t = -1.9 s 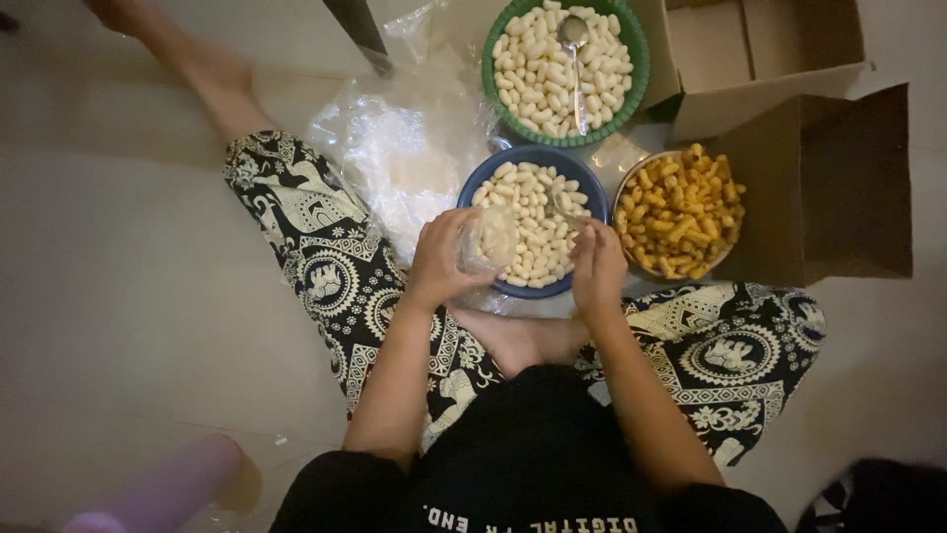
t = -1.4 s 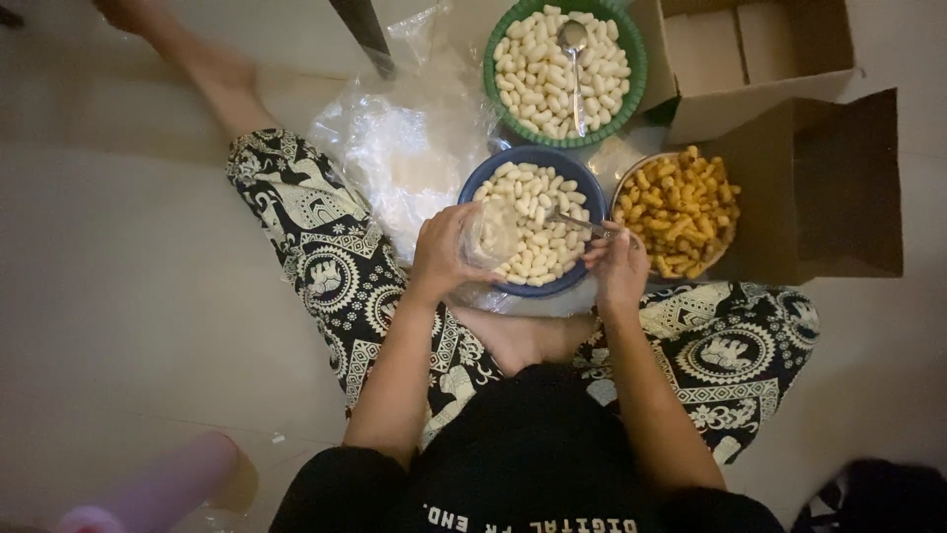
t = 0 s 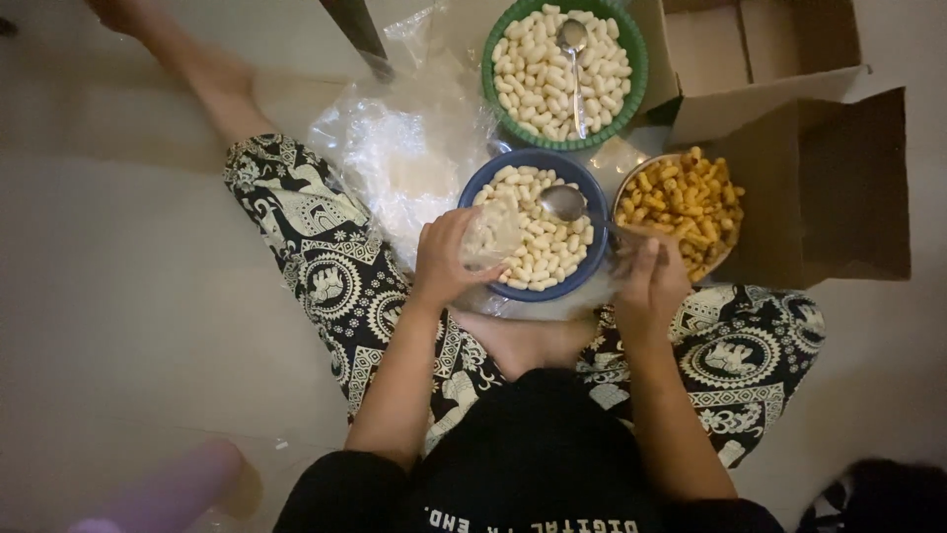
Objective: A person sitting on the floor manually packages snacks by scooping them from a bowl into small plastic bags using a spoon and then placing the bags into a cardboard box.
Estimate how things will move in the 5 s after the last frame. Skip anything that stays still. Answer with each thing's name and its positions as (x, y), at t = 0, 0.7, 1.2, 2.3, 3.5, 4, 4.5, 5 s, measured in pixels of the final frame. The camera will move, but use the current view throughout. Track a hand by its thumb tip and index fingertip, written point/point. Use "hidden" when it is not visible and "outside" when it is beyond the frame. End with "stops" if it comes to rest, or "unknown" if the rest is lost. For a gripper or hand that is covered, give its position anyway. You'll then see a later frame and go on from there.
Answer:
metal spoon: (592, 216) (545, 236) (579, 227) (581, 213) (566, 257) (565, 247) (580, 245) (610, 249)
small clear plastic bag of white snacks: (491, 234) (493, 239) (495, 239) (493, 228) (499, 255) (497, 257) (502, 248) (503, 247)
left hand: (509, 270)/(480, 209) (506, 275)/(490, 216) (511, 281)/(486, 211) (509, 268)/(475, 201) (510, 293)/(493, 225) (513, 296)/(488, 224) (513, 292)/(490, 218) (515, 282)/(491, 217)
right hand: (653, 238)/(622, 242) (583, 243)/(570, 237) (645, 237)/(624, 232) (667, 247)/(635, 234) (610, 262)/(598, 261) (605, 257)/(590, 254) (644, 255)/(623, 249) (692, 251)/(665, 248)

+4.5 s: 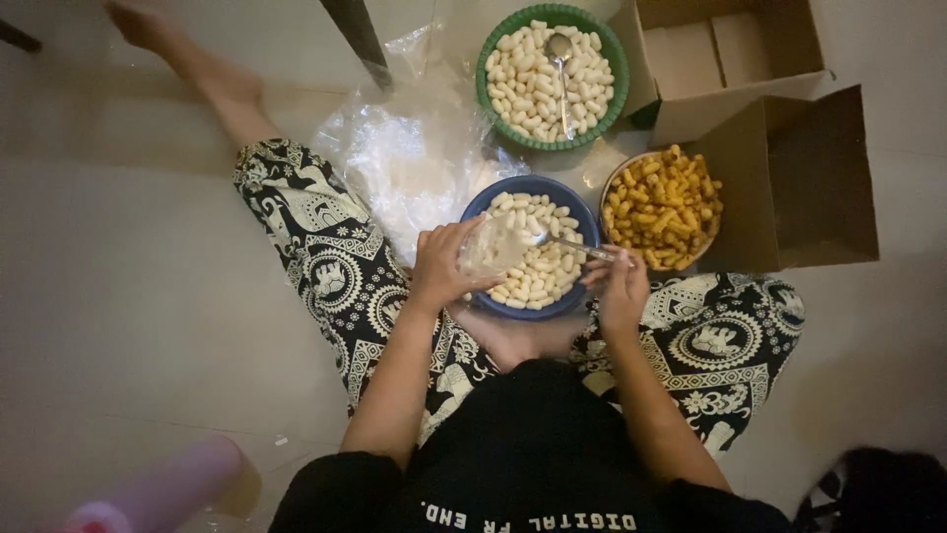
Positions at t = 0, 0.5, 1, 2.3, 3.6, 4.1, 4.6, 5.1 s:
metal spoon: (568, 244) (596, 245) (549, 243) (595, 242) (556, 247) (565, 248) (593, 242) (585, 222)
right hand: (629, 252)/(609, 248) (672, 244)/(647, 243) (604, 272)/(586, 259) (670, 246)/(645, 244) (597, 254)/(580, 253) (625, 253)/(602, 250) (676, 248)/(651, 244) (663, 248)/(637, 236)

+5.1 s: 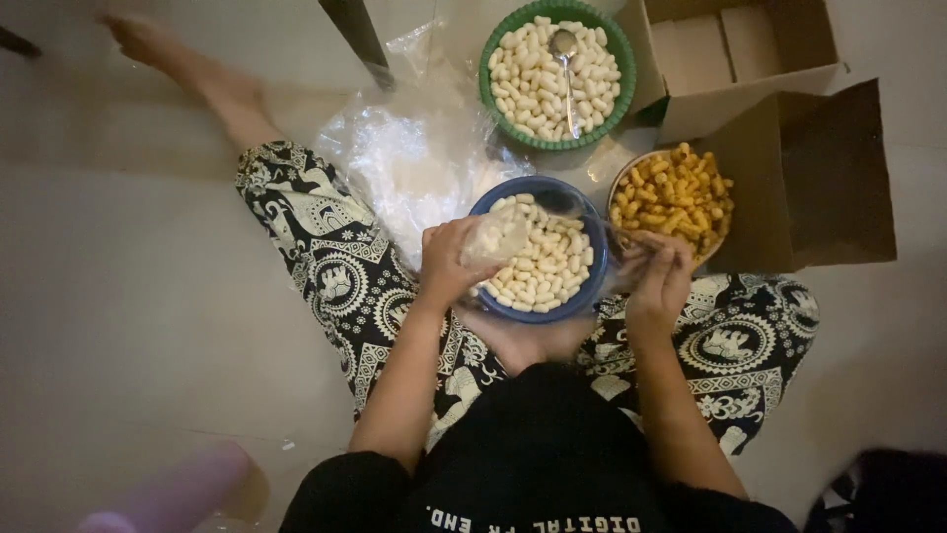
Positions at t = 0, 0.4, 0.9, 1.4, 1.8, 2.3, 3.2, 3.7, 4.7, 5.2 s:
metal spoon: (592, 219) (569, 248) (577, 243) (595, 243) (537, 259) (535, 265) (569, 246) (541, 264) (567, 248) (629, 227)
small clear plastic bag of white snacks: (496, 237) (474, 230) (474, 232) (507, 243) (511, 250) (521, 270) (525, 249) (525, 260) (521, 254) (497, 230)
left hand: (507, 271)/(481, 221) (497, 258)/(452, 208) (492, 252)/(457, 212) (517, 272)/(489, 221) (523, 282)/(494, 229) (533, 289)/(514, 254) (487, 240)/(484, 221) (473, 246)/(474, 237) (486, 235)/(485, 235) (455, 223)/(453, 218)
right hand: (673, 245)/(646, 233) (613, 252)/(597, 255) (646, 246)/(624, 245) (689, 242)/(659, 243) (581, 280)/(558, 281) (553, 271)/(539, 258) (597, 248)/(578, 242) (566, 265)/(554, 259) (602, 252)/(586, 252) (682, 240)/(655, 252)

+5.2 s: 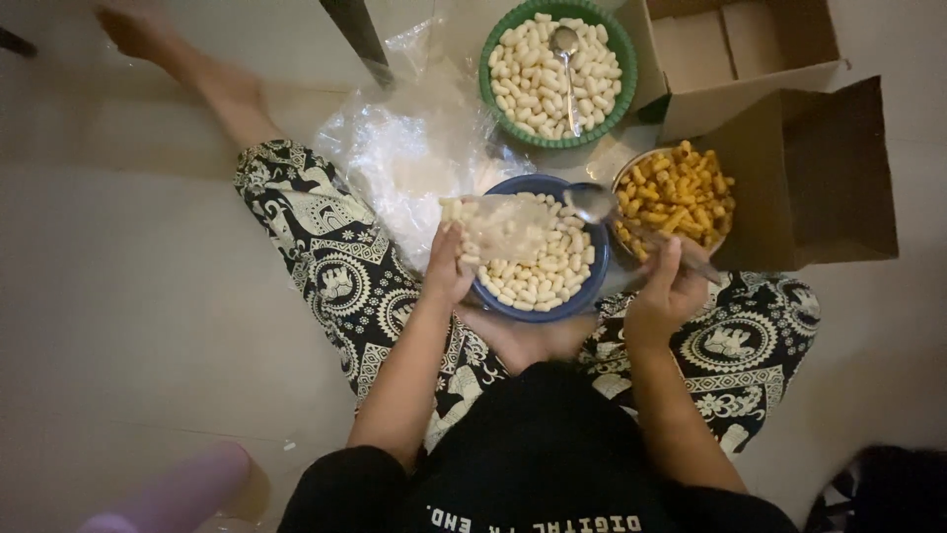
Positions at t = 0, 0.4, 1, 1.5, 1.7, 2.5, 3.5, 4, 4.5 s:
metal spoon: (629, 225) (580, 245) (565, 251) (643, 242) (628, 246) (592, 238) (597, 259) (572, 241) (569, 243)
small clear plastic bag of white snacks: (496, 228) (495, 233) (492, 232) (497, 229) (507, 233) (526, 245) (512, 240) (495, 227) (493, 224)
left hand: (453, 222)/(452, 216) (461, 207)/(449, 188) (436, 209)/(422, 184) (441, 209)/(430, 182) (453, 211)/(444, 184) (512, 264)/(478, 194) (479, 226)/(457, 190) (461, 223)/(438, 187) (452, 220)/(437, 184)
right hand: (682, 238)/(655, 250) (598, 249)/(589, 247) (600, 249)/(584, 247) (697, 239)/(669, 240) (684, 237)/(657, 241) (634, 249)/(605, 243) (630, 255)/(608, 268) (599, 244)/(581, 245) (596, 244)/(578, 242)

